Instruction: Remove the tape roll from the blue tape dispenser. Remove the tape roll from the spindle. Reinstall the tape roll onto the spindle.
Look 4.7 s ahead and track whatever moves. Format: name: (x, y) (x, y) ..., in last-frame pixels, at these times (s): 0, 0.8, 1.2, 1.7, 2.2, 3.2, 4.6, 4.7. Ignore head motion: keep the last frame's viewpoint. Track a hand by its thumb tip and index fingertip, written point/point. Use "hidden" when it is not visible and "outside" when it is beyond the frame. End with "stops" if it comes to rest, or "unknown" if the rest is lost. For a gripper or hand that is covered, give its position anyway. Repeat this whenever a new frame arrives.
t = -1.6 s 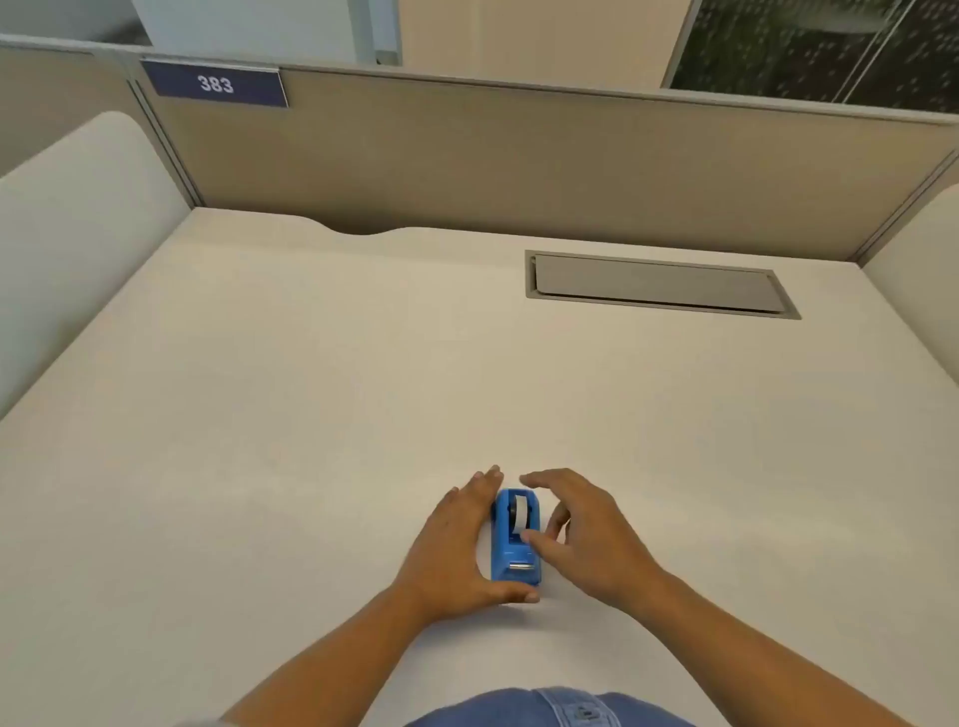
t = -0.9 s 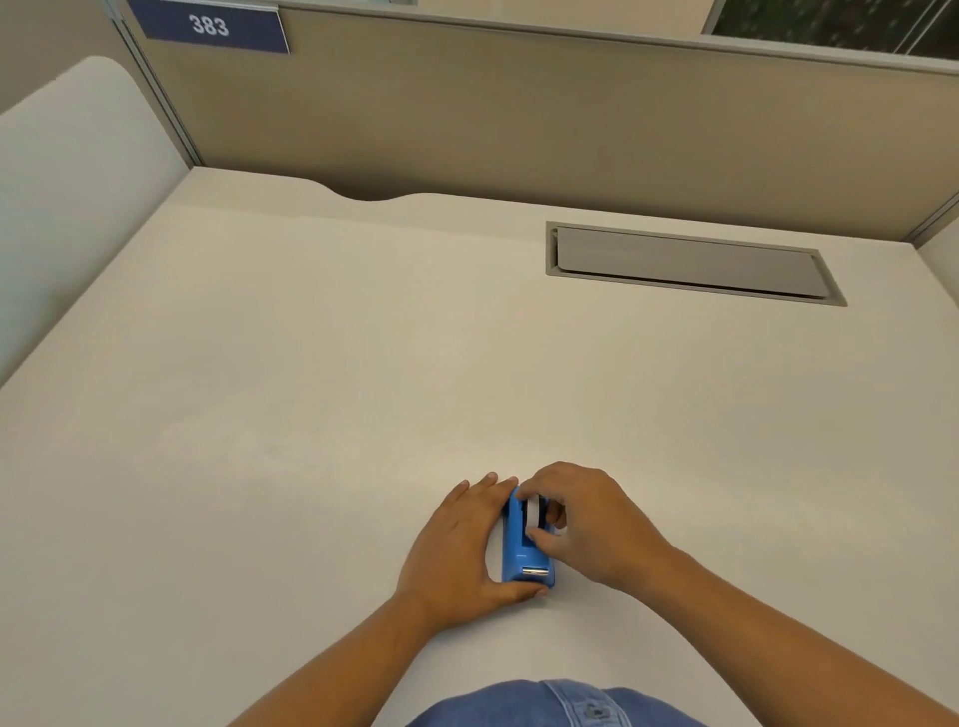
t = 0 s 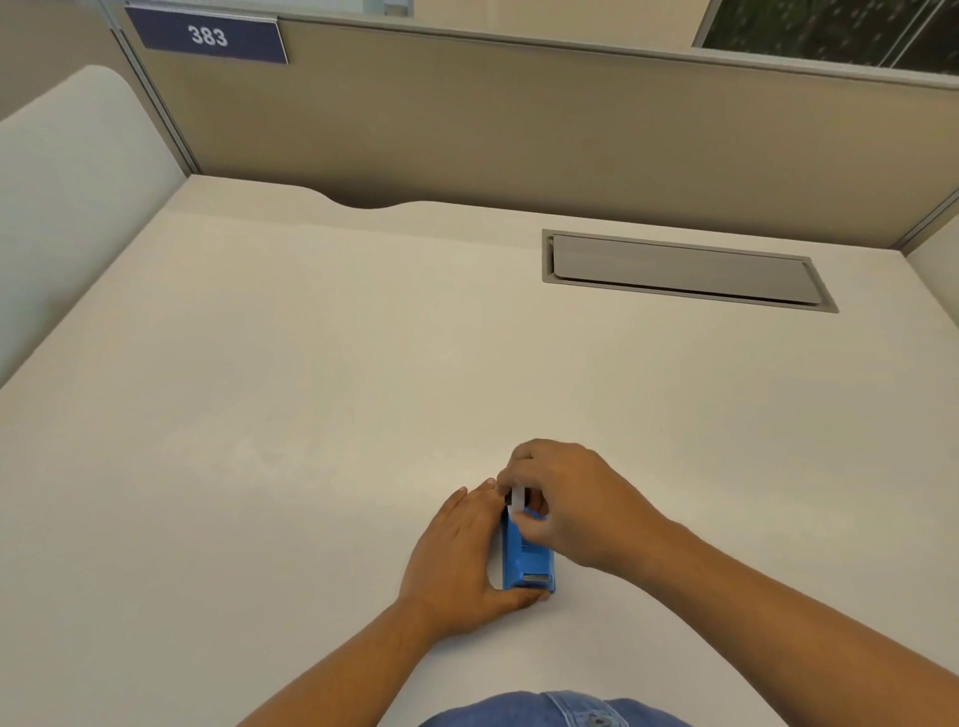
white tape roll: (518, 498) (558, 553) (590, 582) (594, 579) (596, 566) (590, 557) (575, 543) (575, 543)
black spindle: (514, 499) (555, 559) (582, 590) (581, 586) (569, 567) (562, 576) (553, 572) (550, 569)
left hand: (553, 584)/(525, 493) (573, 592)/(553, 532) (571, 587)/(566, 533) (572, 603)/(580, 567) (552, 565)/(561, 560) (544, 574)/(555, 572) (533, 571)/(549, 574) (531, 571)/(544, 570)
right hand: (516, 504)/(498, 497) (553, 590)/(561, 523) (593, 646)/(607, 577) (586, 631)/(606, 585) (592, 615)/(615, 556) (589, 579)/(591, 551) (624, 539)/(622, 493) (623, 545)/(625, 496)

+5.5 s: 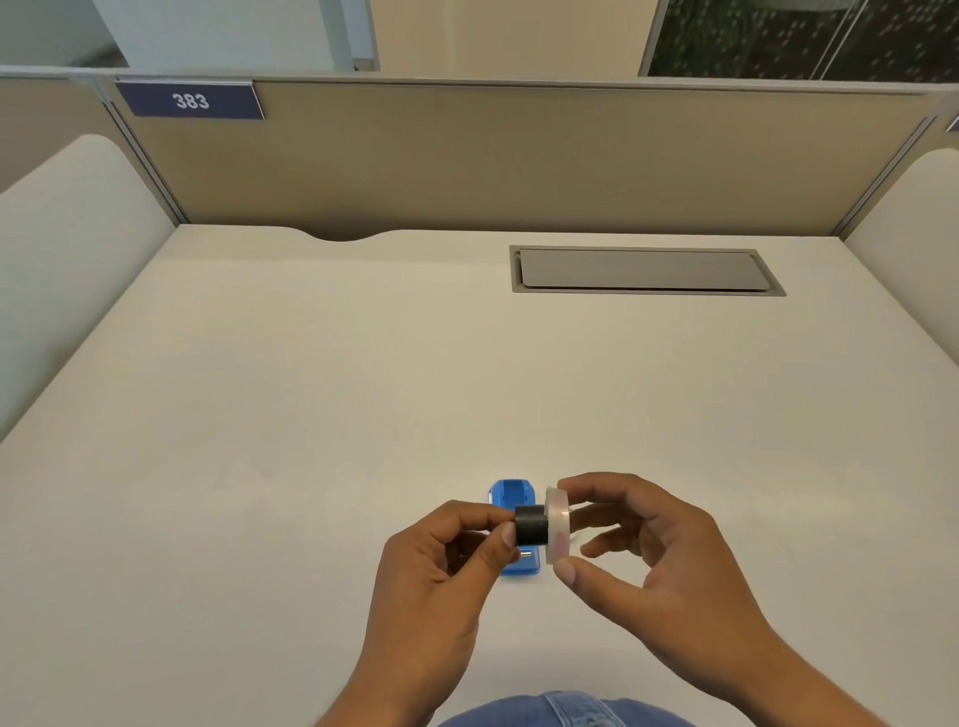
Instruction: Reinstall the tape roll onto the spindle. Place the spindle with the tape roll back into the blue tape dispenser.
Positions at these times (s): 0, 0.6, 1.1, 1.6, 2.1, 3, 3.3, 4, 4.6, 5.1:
black spindle: (530, 525) (543, 537) (537, 533) (527, 505) (518, 480) (516, 485) (516, 486) (518, 493) (510, 498) (510, 498)
clear tape roll: (557, 525) (528, 537) (524, 537) (521, 512) (514, 490) (511, 495) (511, 494) (514, 500) stops
left hand: (518, 529)/(524, 519) (528, 539)/(533, 525) (529, 536)/(525, 520) (508, 516)/(509, 499) (504, 491)/(493, 471) (505, 529)/(499, 477) (520, 551)/(501, 468) (524, 552)/(503, 467) (527, 550)/(505, 466) (519, 518)/(518, 477)
right hand: (553, 567)/(556, 499) (555, 551)/(553, 523) (555, 543)/(544, 519) (544, 519)/(538, 504) (532, 496)/(527, 480) (516, 514)/(503, 465) (508, 517)/(501, 463) (506, 516)/(501, 465) (516, 532)/(510, 478) (521, 488)/(514, 482)

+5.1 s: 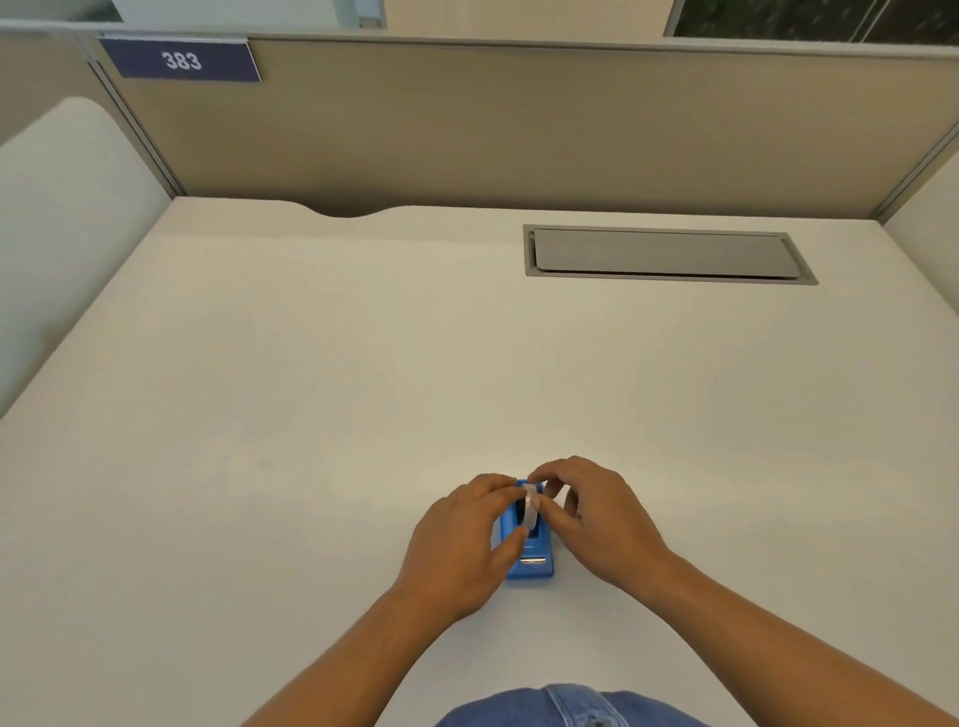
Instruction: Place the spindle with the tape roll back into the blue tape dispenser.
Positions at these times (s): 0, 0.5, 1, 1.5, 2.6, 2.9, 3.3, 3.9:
left hand: (532, 524)/(530, 480) (526, 518)/(529, 479) (533, 494)/(533, 478) (525, 479)/(532, 483) (530, 565)/(515, 459) (533, 560)/(513, 457) (532, 559)/(512, 456) (555, 553)/(515, 454)
right hand: (534, 491)/(526, 485) (526, 534)/(521, 476) (518, 523)/(525, 487) (519, 527)/(528, 490) (530, 559)/(525, 556) (536, 604)/(538, 597) (535, 579)/(544, 579) (557, 574)/(550, 542)

